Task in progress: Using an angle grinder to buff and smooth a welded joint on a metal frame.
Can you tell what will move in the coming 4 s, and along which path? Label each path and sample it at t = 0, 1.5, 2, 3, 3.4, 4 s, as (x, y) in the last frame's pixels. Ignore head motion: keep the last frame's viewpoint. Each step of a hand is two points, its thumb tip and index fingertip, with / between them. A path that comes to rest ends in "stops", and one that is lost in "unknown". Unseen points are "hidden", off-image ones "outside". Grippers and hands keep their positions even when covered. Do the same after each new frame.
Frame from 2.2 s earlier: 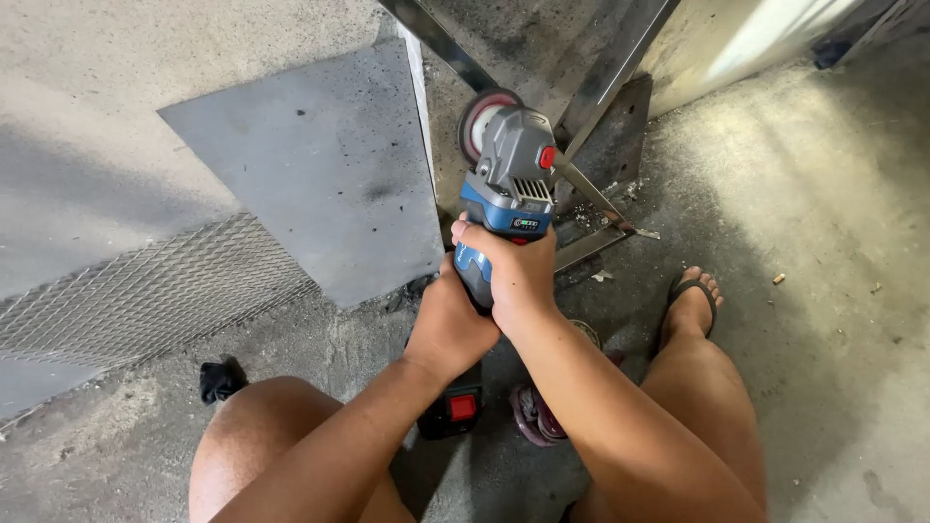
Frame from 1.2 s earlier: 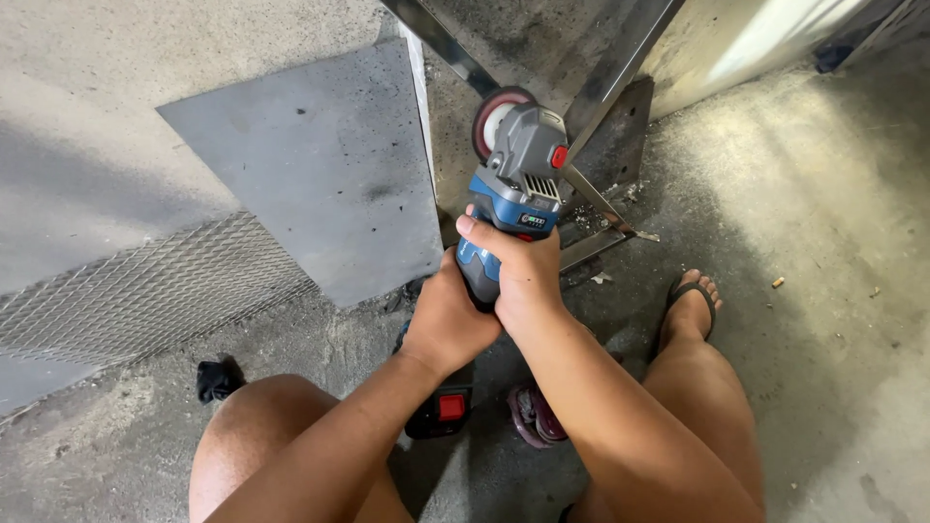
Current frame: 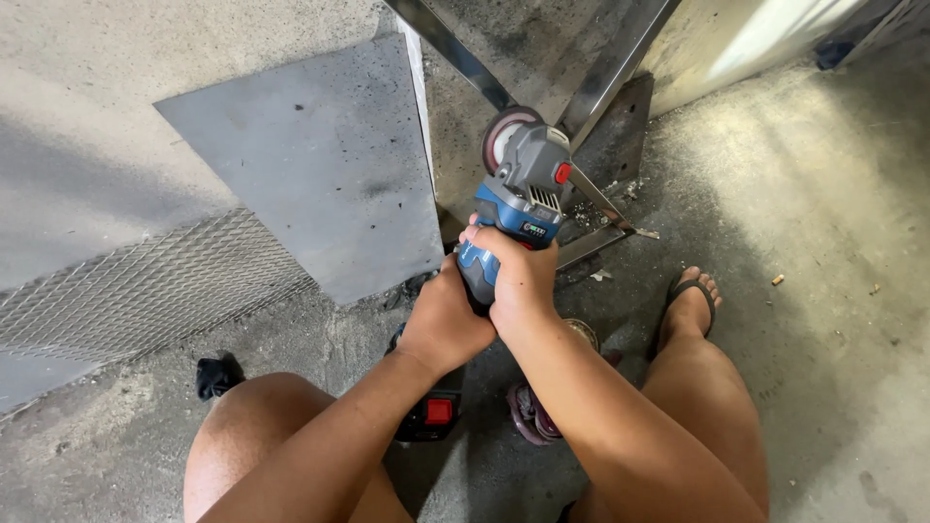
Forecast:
blue and grey cordless angle grinder: (501, 243) (494, 233) (494, 227) (477, 219) (489, 217) (470, 216)
left hand: (494, 306)/(457, 255) (510, 297)/(460, 245) (514, 291)/(461, 241) (514, 281)/(464, 233) (515, 285)/(468, 237) (506, 277)/(460, 229)
right hand: (465, 229)/(489, 213) (446, 226)/(480, 192) (442, 219)/(477, 182) (418, 215)/(451, 177) (434, 210)/(471, 174) (415, 213)/(445, 173)

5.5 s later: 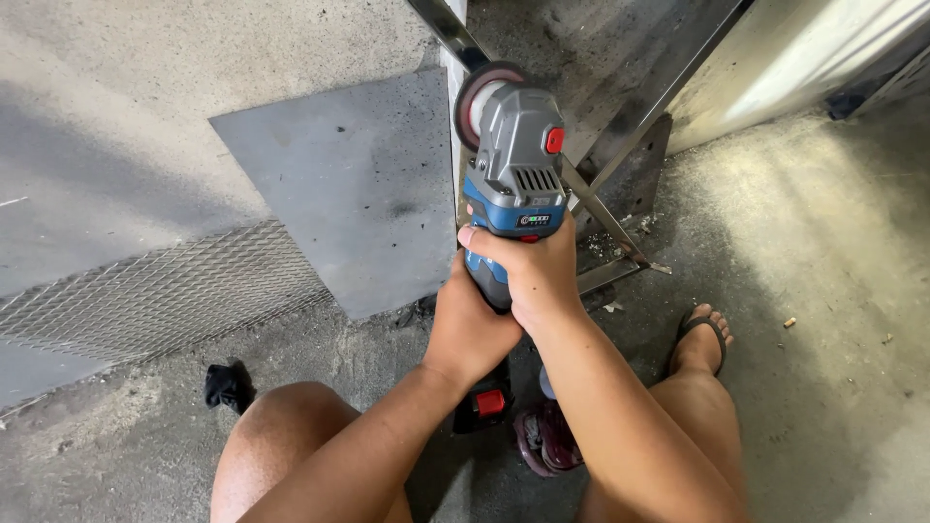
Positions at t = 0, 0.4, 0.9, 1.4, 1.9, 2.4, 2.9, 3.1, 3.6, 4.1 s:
blue and grey cordless angle grinder: (504, 240) (508, 247) (516, 254) (502, 240) (508, 244) (520, 254) (517, 257) (521, 259) stops
left hand: (535, 296)/(492, 253) (534, 306)/(495, 266) (536, 318)/(486, 265) (539, 298)/(498, 259) (533, 303)/(496, 265) (536, 319)/(491, 268) (542, 316)/(482, 262) (535, 321)/(484, 264) stops
right hand: (451, 235)/(483, 196) (457, 239)/(491, 204) (467, 243)/(504, 212) (449, 236)/(482, 196) (454, 236)/(492, 196) (470, 244)/(506, 212) (466, 249)/(506, 214) (474, 246)/(517, 215) (486, 244)/(518, 221) (486, 245)/(521, 223)

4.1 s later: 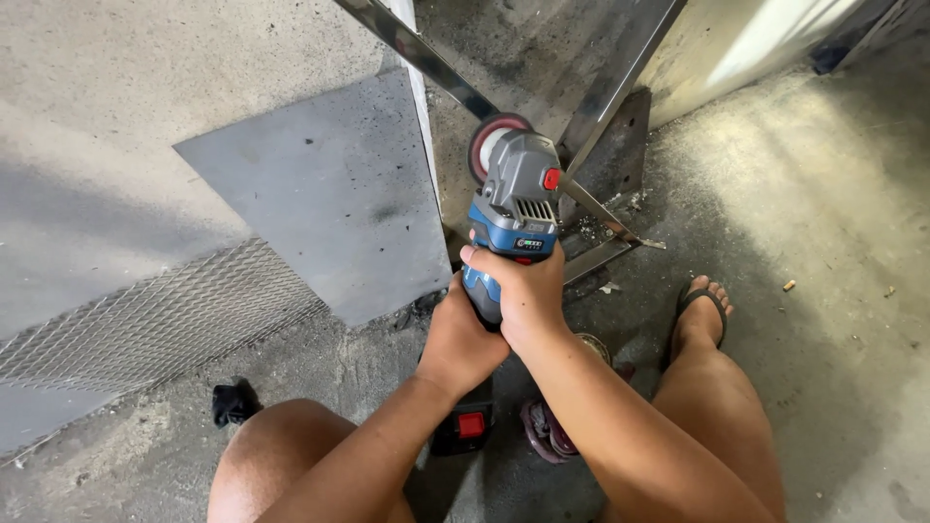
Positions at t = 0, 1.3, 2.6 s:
left hand: (514, 321)/(466, 269) (509, 323)/(466, 268) (422, 398)/(387, 349)
right hand: (454, 248)/(489, 221) (459, 240)/(488, 224) (486, 247)/(498, 220)

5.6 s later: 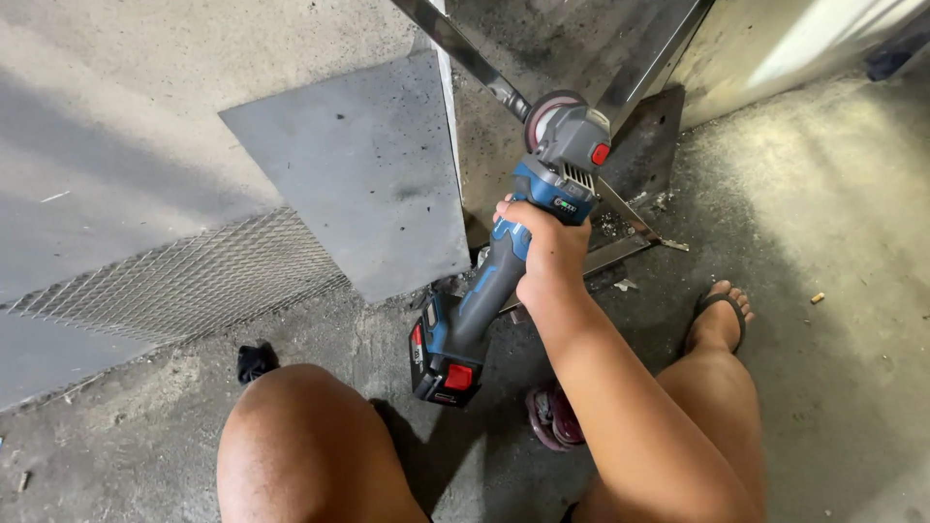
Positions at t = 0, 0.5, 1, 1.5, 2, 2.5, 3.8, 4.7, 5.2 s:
blue and grey cordless angle grinder: (526, 228) (526, 227) (527, 223) (512, 233) stops
right hand: (498, 203)/(526, 190) (489, 206)/(522, 194) (487, 200)/(517, 189) (473, 206)/(508, 197) (466, 200)/(503, 189) (470, 206)/(498, 193) (473, 195)/(506, 189) (478, 199)/(510, 190) (478, 201)/(512, 193)

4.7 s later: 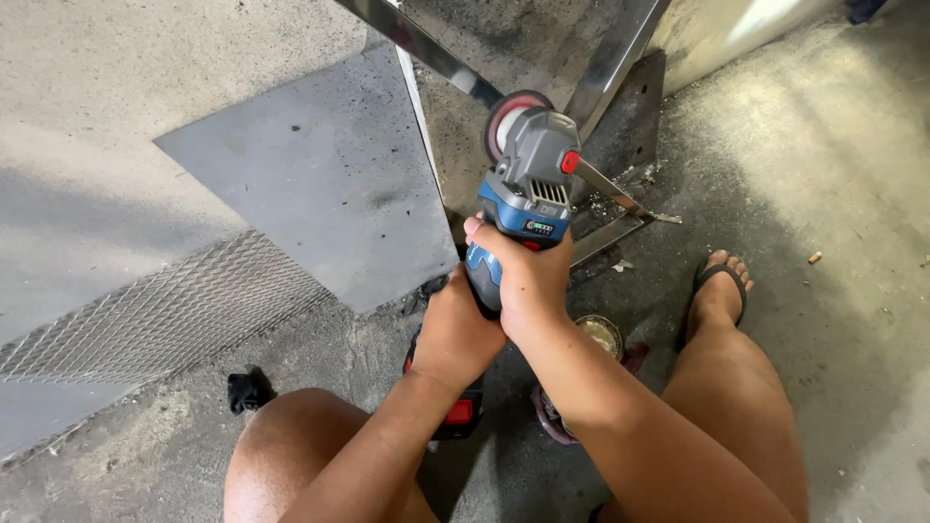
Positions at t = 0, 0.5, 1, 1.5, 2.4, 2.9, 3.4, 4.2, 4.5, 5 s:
blue and grey cordless angle grinder: (507, 244) (507, 246) (506, 251) (503, 247) (499, 240) (501, 239) (500, 239) (497, 228) stops
left hand: (515, 312)/(468, 271) (515, 312)/(470, 273) (517, 312)/(474, 274) (519, 309)/(474, 273) (507, 299)/(457, 259) (500, 300)/(456, 260) (500, 301)/(455, 260) (501, 295)/(450, 253) stops
right hand: (467, 222)/(501, 206) (467, 223)/(503, 209) (463, 226)/(496, 213) (455, 226)/(495, 206) (457, 213)/(491, 194) (455, 215)/(504, 193) (457, 212)/(511, 192) (456, 201)/(510, 181) (438, 204)/(503, 175) (455, 203)/(508, 184)

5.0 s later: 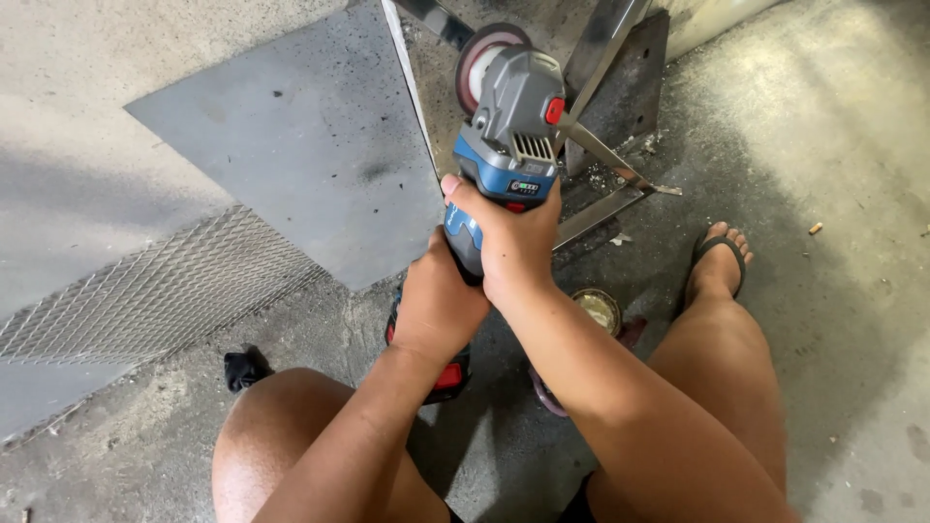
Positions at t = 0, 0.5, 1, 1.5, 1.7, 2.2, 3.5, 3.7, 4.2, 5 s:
blue and grey cordless angle grinder: (488, 206) (489, 205) (486, 211) (475, 209) (483, 214) (476, 212) (480, 207) (467, 200) (469, 210) (477, 209)
right hand: (443, 176)/(500, 155) (438, 172)/(502, 144) (427, 186)/(497, 152) (421, 190)/(491, 149) (423, 185)/(494, 154) (419, 193)/(492, 150) (417, 183)/(490, 147) (401, 187)/(480, 134) (409, 194)/(484, 152) (417, 185)/(492, 148)

